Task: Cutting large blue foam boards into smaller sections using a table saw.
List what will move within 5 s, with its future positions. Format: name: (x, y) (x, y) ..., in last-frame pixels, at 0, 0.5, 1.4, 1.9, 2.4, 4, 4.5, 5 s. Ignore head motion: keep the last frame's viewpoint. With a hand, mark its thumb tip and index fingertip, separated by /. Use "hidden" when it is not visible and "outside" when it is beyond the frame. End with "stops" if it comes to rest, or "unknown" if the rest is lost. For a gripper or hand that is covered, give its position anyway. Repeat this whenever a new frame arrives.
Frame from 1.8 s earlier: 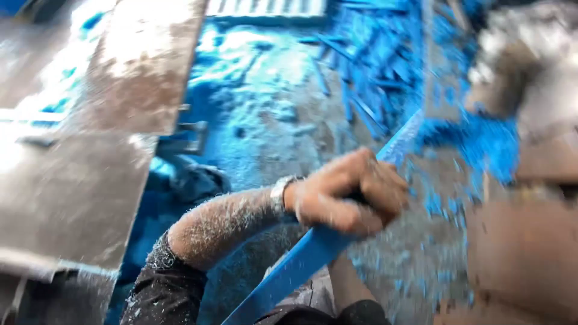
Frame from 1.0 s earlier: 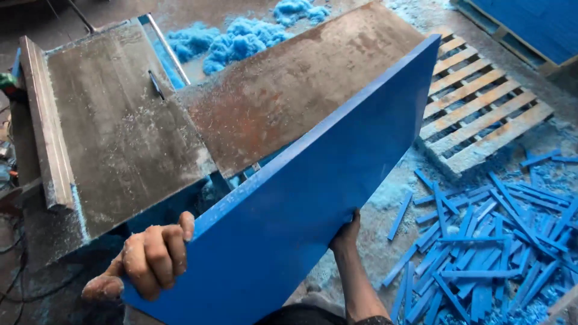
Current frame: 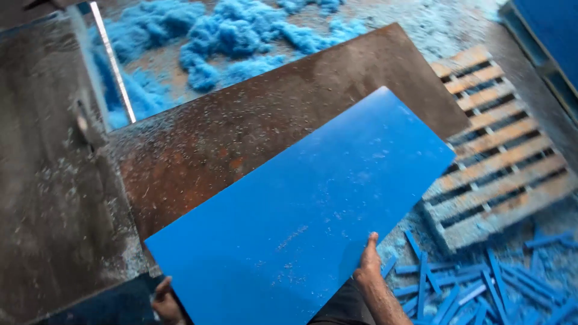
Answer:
blue foam board: (298, 217) (258, 131) (180, 44) (196, 41) (196, 41) (196, 41) (196, 41) (127, 25)
left hand: (167, 282)/(178, 264) (220, 262)/(223, 259) (187, 178)/(185, 183) (280, 164)/(283, 164) (291, 155)/(282, 156) (339, 55)/(332, 66) outside/(246, 8) (210, 20)/(217, 34)
right hand: (377, 234)/(364, 244) (393, 175)/(385, 178) (317, 120)/(320, 132) (371, 176)/(369, 184) (399, 192)/(393, 201) unknown

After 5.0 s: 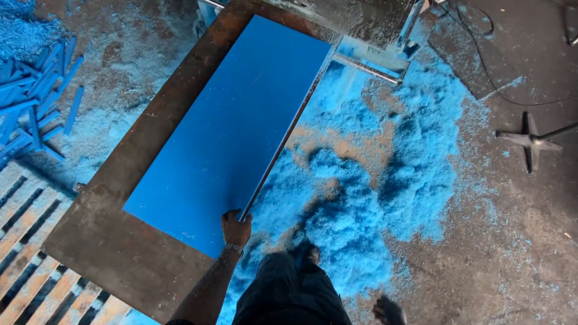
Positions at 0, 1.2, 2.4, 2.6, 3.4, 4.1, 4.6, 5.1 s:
blue foam board: (233, 131) (247, 56) (247, 73) (247, 73) (297, 139) (302, 114) (296, 103) (291, 101)
left hand: (252, 214)/(241, 209) (288, 116)/(263, 115) (254, 100)/(263, 102) (240, 84)/(230, 82) (217, 214)/(218, 232) (227, 183)/(228, 196) (284, 127)/(264, 138) (330, 89)/(315, 98)

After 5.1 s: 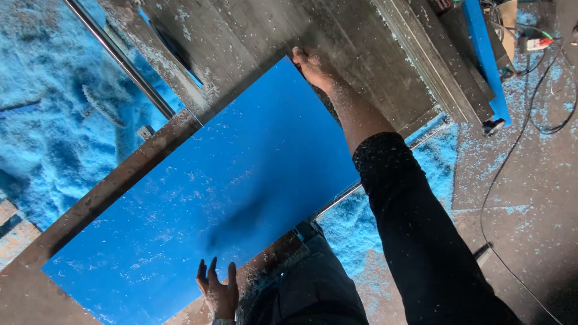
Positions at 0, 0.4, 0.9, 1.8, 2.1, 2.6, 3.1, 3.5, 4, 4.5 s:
blue foam board: (212, 203) (221, 187) (259, 176) (275, 160) (275, 151) (252, 166) (231, 158) (232, 156) (301, 136) (292, 146)
left hand: (234, 265)/(216, 259) (203, 261)/(192, 261) (144, 259)/(133, 268) (132, 241)/(117, 259) (132, 237)/(116, 252) (129, 233)/(115, 252) (197, 236)/(171, 242) (181, 234)/(159, 237) (147, 233)/(142, 243) (146, 224)/(144, 237)
right hand: (299, 51)/(298, 61) (394, 148)/(397, 160) (373, 177)/(370, 201) (378, 148)/(382, 172) (388, 141)/(386, 163) (384, 135)/(394, 159) (349, 16)/(365, 1) (436, 136)/(440, 136) (408, 120)/(403, 146) (416, 123)/(407, 142)

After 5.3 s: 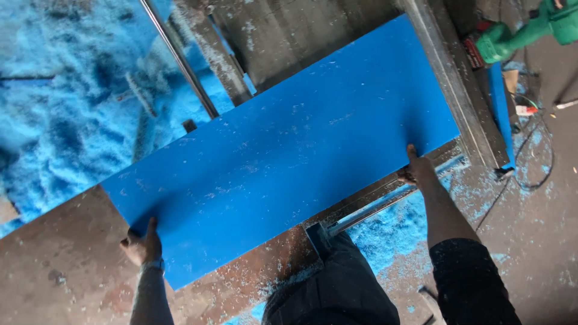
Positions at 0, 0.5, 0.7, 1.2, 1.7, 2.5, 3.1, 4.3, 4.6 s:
blue foam board: (289, 152) (279, 140) (278, 137) (264, 142) (263, 143) (274, 130) (273, 126) (267, 119) (258, 125)
left hand: (152, 220)/(136, 231) (251, 232)/(221, 202) (247, 231)/(221, 200) (239, 232)/(211, 200) (238, 232)/(208, 199) (243, 226)/(213, 193) (241, 223)/(212, 190) (236, 219)/(205, 186) (233, 218)/(203, 185)
right hand: (410, 147)/(411, 163) (362, 171)/(362, 135) (363, 163)/(362, 130) (357, 162)/(355, 129) (355, 163)/(355, 129) (360, 156)/(359, 123) (360, 153)/(358, 120) (356, 146)/(353, 112) (354, 146)/(351, 112)

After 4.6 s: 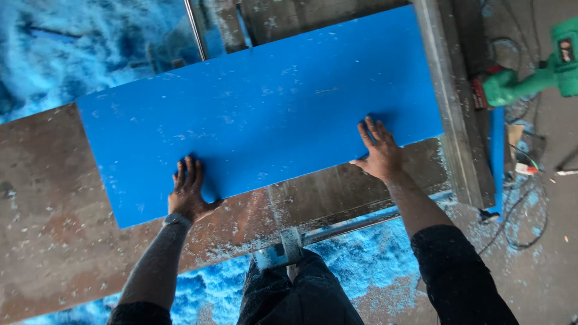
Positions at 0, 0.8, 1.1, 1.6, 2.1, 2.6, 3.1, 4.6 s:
blue foam board: (266, 117) (271, 104) (278, 100) (273, 98) (262, 99) (264, 91) (267, 88) (261, 72)
left hand: (221, 202)/(200, 162) (222, 191)/(199, 152) (225, 188)/(201, 148) (223, 187)/(199, 145) (221, 187)/(198, 145) (220, 182)/(196, 140) (217, 178)/(192, 137) (213, 160)/(185, 116)
right hand: (356, 160)/(359, 124) (358, 152)/(360, 116) (360, 147)/(363, 111) (358, 145)/(362, 109) (354, 144)/(358, 106) (353, 140)/(358, 103) (353, 129)/(355, 92) (347, 114)/(351, 75)

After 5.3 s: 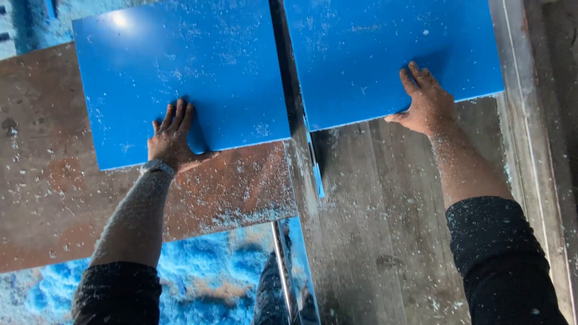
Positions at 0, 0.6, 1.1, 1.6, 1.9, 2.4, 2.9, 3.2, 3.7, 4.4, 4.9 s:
blue foam board: (185, 81) (179, 39) (178, 53) (194, 53) (191, 73) (194, 89) (174, 103) (163, 110) (171, 98) (295, 312) (339, 316)
cut blue foam section: (393, 50) outside stops
left hand: (215, 157)/(190, 105) (202, 112)/(183, 66) (208, 120)/(189, 79) (223, 103)/(208, 76) (172, 56)/(169, 49) (145, 40)/(136, 62) (120, 111)/(121, 114) (116, 117)/(135, 131) (131, 113)/(141, 112) (248, 231)/(233, 232) (263, 239)/(277, 241)
right hand: (387, 117)/(402, 71) (437, 70)/(446, 71) unknown

